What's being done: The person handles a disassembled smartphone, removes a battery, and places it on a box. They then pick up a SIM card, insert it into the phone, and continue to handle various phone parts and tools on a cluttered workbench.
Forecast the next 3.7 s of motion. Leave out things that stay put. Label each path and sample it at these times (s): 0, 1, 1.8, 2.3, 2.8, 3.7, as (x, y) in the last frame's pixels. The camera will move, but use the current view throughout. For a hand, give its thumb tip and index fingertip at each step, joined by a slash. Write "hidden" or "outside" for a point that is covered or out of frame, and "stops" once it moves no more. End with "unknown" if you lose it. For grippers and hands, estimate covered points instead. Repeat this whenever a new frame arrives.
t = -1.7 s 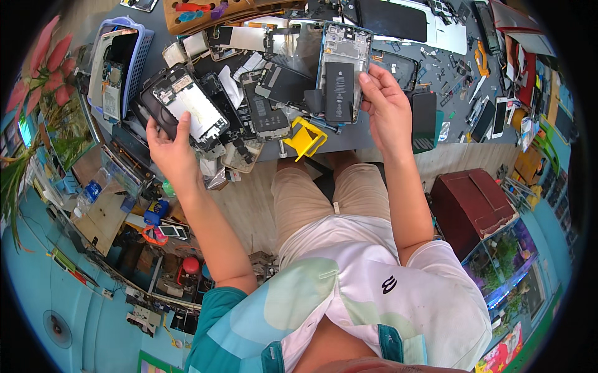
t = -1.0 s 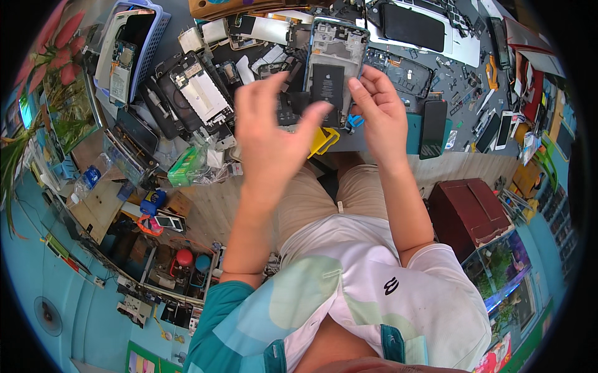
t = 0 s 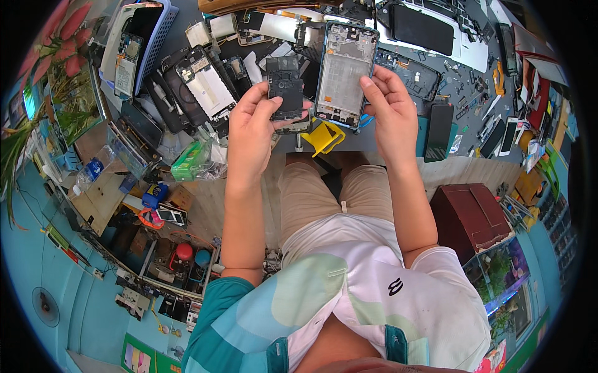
blue-edged phone midframe: (345, 76) (231, 87) (247, 80) stops
black phone battery: (285, 87) (187, 95) (189, 98) (189, 98) (189, 98) hidden
black phone screen assembly: (320, 81) (320, 81) (319, 83) (348, 84) (328, 92) (184, 91)
clear phone case: (340, 48) (340, 48) (340, 48) (367, 53) (356, 50) (279, 55)
left hand: (280, 98)/(290, 83) (189, 102)/(172, 97) (264, 102)/(265, 107) (312, 101)/(302, 88) (319, 103)/(301, 81) (174, 104)/(154, 103)
right hand: (367, 80)/(365, 67) (246, 95)/(253, 77) (334, 88)/(365, 71) (369, 87)/(371, 80) (357, 91)/(356, 86) (297, 80)/(301, 76)

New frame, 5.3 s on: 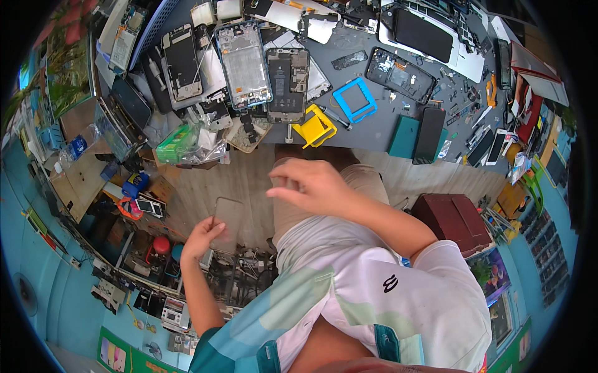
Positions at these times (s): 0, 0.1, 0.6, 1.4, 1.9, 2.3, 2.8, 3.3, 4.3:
clear phone case: (227, 220) (204, 221) hidden hidden hidden hidden hidden hidden hidden
silver-backed display panel: (311, 75) (311, 75) (311, 71) (317, 75) (356, 81) (386, 77) (391, 99) (384, 105) (368, 113)
small dark screwdriver: (335, 117) (335, 117) (335, 117) (335, 117) (335, 117) (335, 117) (343, 137) (272, 155) (239, 153)
opened phone chassis with battery: (287, 84) (287, 84) (287, 84) (293, 87) (305, 92) (298, 92) stops
left hand: (220, 220)/(222, 220) (199, 221)/(201, 221) (179, 178)/(174, 174) (278, 169)/(272, 163) (314, 152)/(319, 146) (314, 138)/(327, 142) (353, 140)/(345, 147) (280, 149)/(278, 152) (236, 142)/(238, 146)
right hand: (269, 191)/(273, 171) (302, 176)/(306, 162) (325, 86)/(332, 71) (332, 79)/(340, 75) (376, 78)/(379, 74) (416, 75)/(415, 72) (421, 101)/(419, 95) (414, 108)/(412, 101) (391, 111)/(388, 108)

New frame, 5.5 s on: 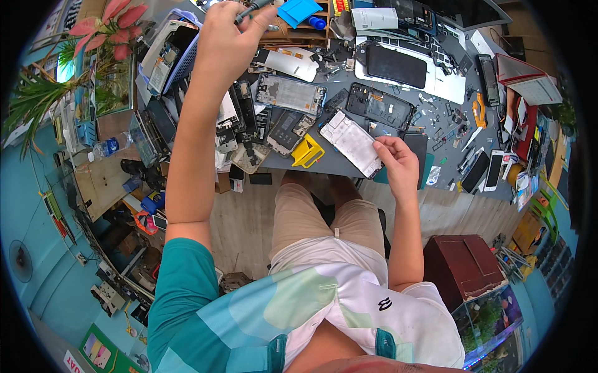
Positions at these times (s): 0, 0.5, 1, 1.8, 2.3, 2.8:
silver-backed display panel: (352, 143) (351, 143) (352, 145) (246, 188) (161, 200) hidden
left hand: (259, 12)/(249, 14) (245, 13)/(228, 10) (248, 16)/outside (245, 191)/(250, 184) (160, 200)/(157, 207) (268, 193)/(267, 191)
right hand: (377, 144)/(376, 140) (376, 143)/(375, 140) (377, 144)/(376, 140) (275, 193)/(272, 176) (279, 206)/(279, 194) (315, 169)/(317, 167)

